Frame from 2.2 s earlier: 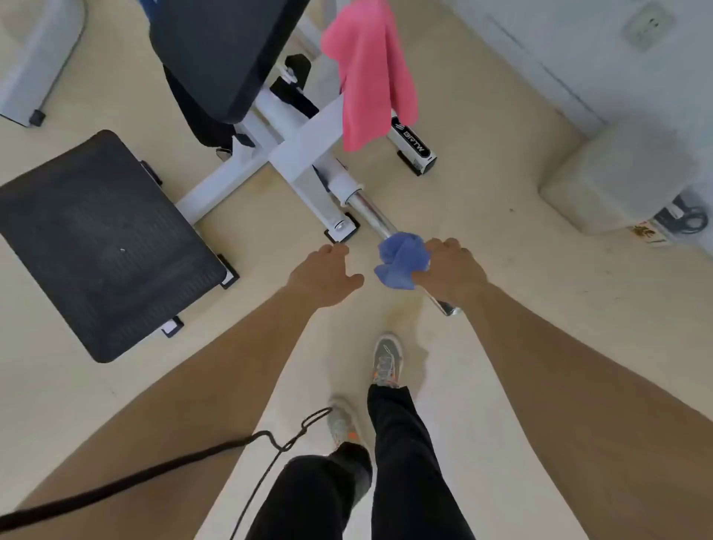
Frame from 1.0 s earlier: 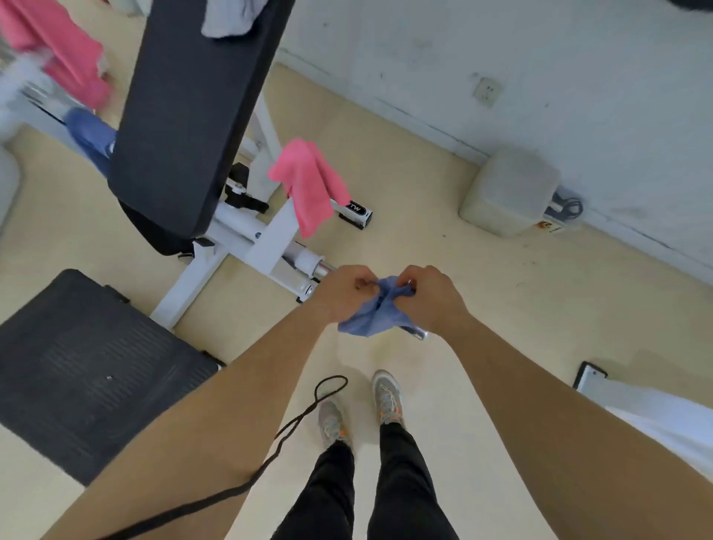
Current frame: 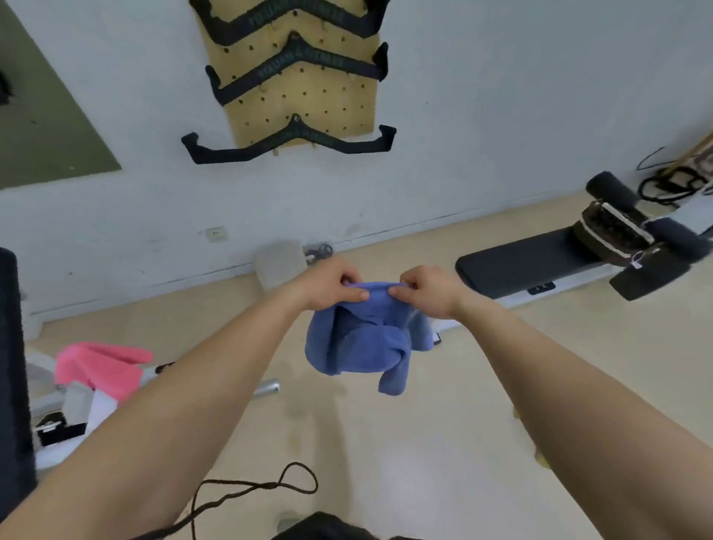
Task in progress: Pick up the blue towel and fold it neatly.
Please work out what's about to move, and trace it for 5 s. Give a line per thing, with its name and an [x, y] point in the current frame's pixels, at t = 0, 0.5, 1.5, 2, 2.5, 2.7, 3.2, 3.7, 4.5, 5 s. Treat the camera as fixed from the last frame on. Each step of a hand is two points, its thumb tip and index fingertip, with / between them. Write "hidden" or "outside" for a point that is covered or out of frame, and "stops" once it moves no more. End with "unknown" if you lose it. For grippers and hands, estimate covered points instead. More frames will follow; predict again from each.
blue towel: [369, 334] [560, 332] [595, 180] [565, 174] [596, 234] [587, 247] [518, 272] [525, 271] [527, 265] [528, 266]
left hand: [365, 296]/[353, 299] [510, 275]/[491, 280] [554, 156]/[546, 164] [527, 179]/[530, 184] [549, 230]/[545, 236] [530, 233]/[532, 239] [488, 245]/[485, 249] [498, 269]/[489, 265] [459, 254]/[459, 254] [471, 283]/[474, 289]
right hand: [393, 289]/[418, 298] [611, 321]/[624, 323] [646, 173]/[647, 176] [598, 168]/[599, 169] [615, 216]/[627, 214] [590, 218]/[601, 217] [530, 233]/[534, 236] [541, 256]/[535, 249] [511, 271]/[495, 262] [510, 273]/[500, 267]

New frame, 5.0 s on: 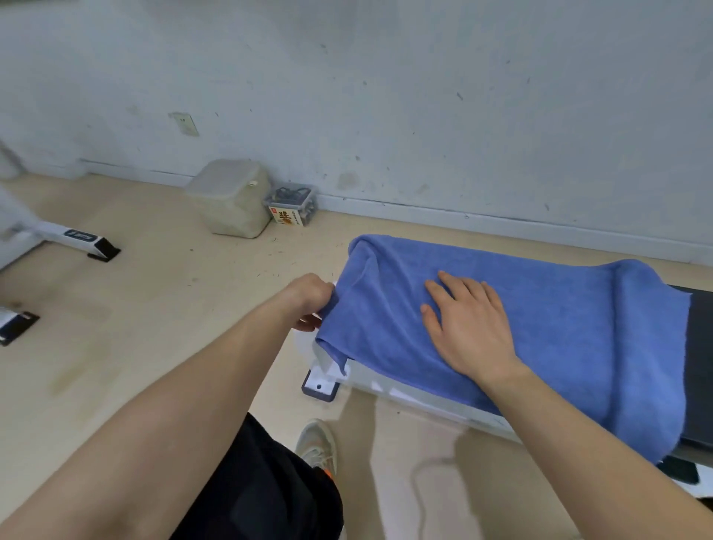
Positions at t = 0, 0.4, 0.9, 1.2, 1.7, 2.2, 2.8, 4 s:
blue towel: [518, 328] [509, 329] [482, 330] [473, 304] [501, 281] [538, 290] [517, 301] [514, 340]
left hand: [328, 286]/[329, 304] [289, 295]/[289, 301] [431, 272]/[431, 274] [616, 273]/[626, 277] [674, 294]/[685, 299] outside [687, 309]/[683, 280] [338, 297]/[335, 297]
right hand: [427, 309]/[432, 291] [410, 333]/[419, 291] [518, 310]/[533, 278] [681, 337]/[687, 322] [708, 343]/outside outside [698, 376]/outside [320, 321]/[341, 326]

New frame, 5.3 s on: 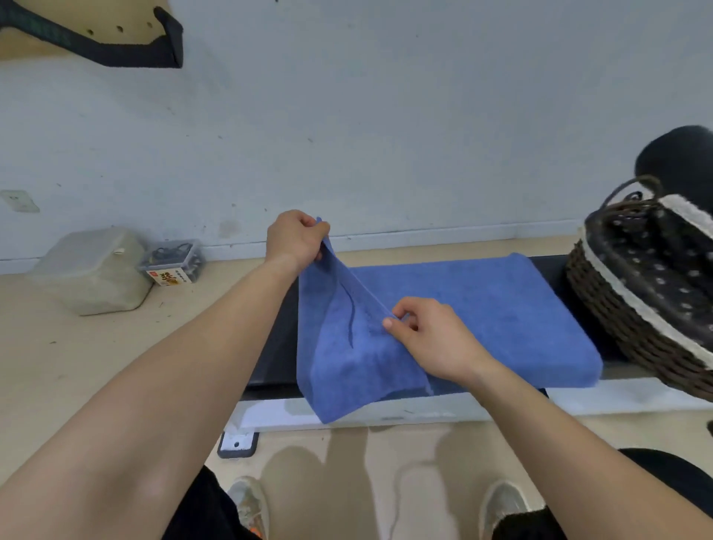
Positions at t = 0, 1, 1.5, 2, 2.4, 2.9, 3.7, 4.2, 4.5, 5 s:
blue towel: [446, 295] [465, 331] [467, 334] [465, 339] [468, 338] [471, 331] [369, 316] [363, 302] [362, 314] [361, 317]
left hand: [322, 227]/[318, 236] [502, 251]/[489, 260] [504, 267]/[505, 257] [482, 276]/[478, 271] [497, 299]/[487, 277] [379, 292]/[386, 283] [277, 222]/[278, 225] [273, 253]/[274, 254] [276, 318]/[279, 318] [283, 351]/[276, 347]
right hand: [384, 319]/[394, 333] [560, 326]/[559, 311] [518, 274]/[533, 249] [501, 266]/[493, 276] [510, 263]/[507, 276] [536, 234]/[531, 251] [464, 217]/[457, 228] [451, 243]/[444, 246] [457, 313]/[453, 310] [448, 344]/[459, 347]

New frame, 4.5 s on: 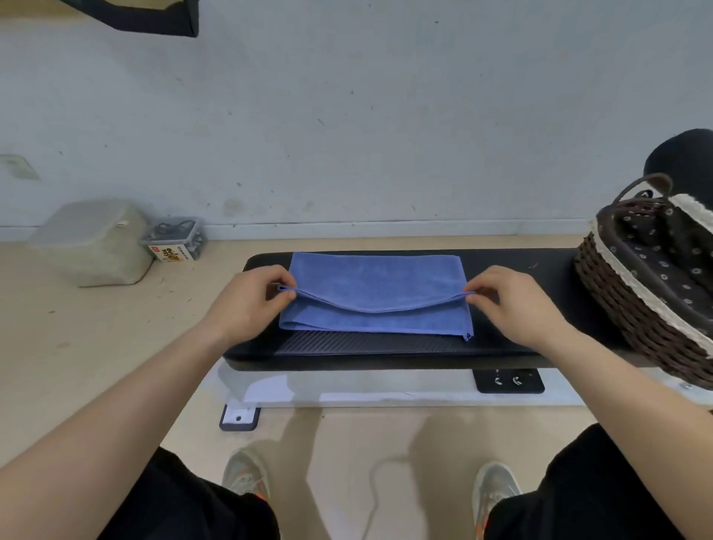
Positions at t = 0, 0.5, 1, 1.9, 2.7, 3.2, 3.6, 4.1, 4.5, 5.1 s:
blue towel: [377, 293] [375, 296] [374, 295] [365, 295] [408, 299] [415, 297] [399, 297] [394, 296] [402, 300] [388, 301]
left hand: [291, 293]/[294, 293] [297, 325]/[290, 322] [369, 285]/[358, 255] [308, 276]/[293, 276] [420, 262]/[422, 253] [404, 257]/[412, 256] [394, 282]/[399, 256] [373, 279]/[347, 279] [391, 278]/[385, 265] [353, 287]/[354, 276]
right hand: [469, 296]/[465, 293] [459, 325]/[468, 329] [376, 292]/[384, 261] [372, 317]/[368, 291] [445, 303]/[447, 289] [446, 272]/[439, 256] [408, 291]/[416, 261] [406, 294]/[417, 264] [394, 276]/[393, 250] [419, 283]/[419, 268]

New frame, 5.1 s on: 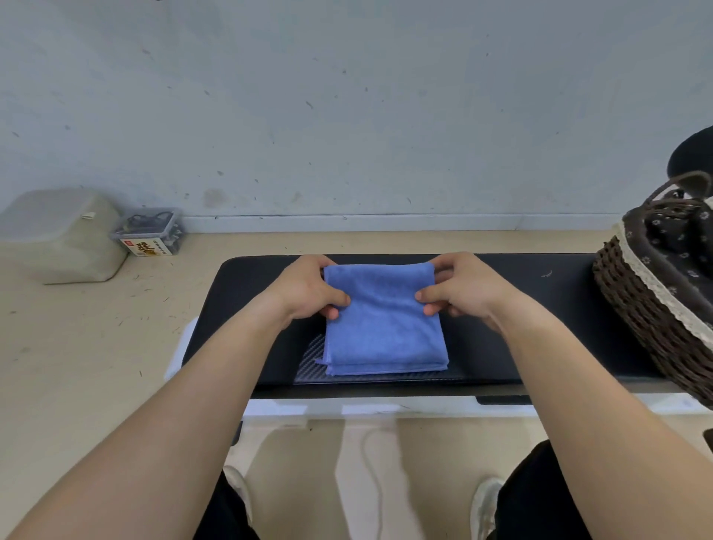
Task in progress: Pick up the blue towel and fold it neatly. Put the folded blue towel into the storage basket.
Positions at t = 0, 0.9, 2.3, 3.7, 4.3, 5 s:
blue towel: [383, 317] [391, 347] [386, 348] outside outside outside
left hand: [343, 301]/[344, 287] [355, 360]/[347, 343] [372, 302]/[360, 303] outside outside outside
right hand: [419, 297]/[420, 279] [434, 358]/[442, 339] [401, 315]/[399, 292] outside outside outside

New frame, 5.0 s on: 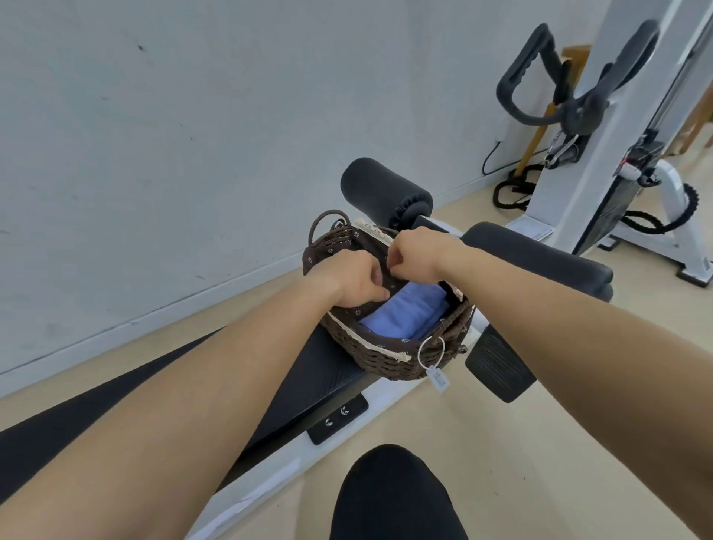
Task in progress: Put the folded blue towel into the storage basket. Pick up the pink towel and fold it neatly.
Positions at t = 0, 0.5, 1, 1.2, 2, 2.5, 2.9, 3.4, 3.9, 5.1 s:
left hand: [388, 294]/[379, 289] [226, 329]/[222, 308] [10, 389]/[4, 367] outside unknown
right hand: [396, 266]/[392, 271] [302, 292]/[293, 277] [109, 354]/[108, 335] [52, 366]/[60, 348] unknown

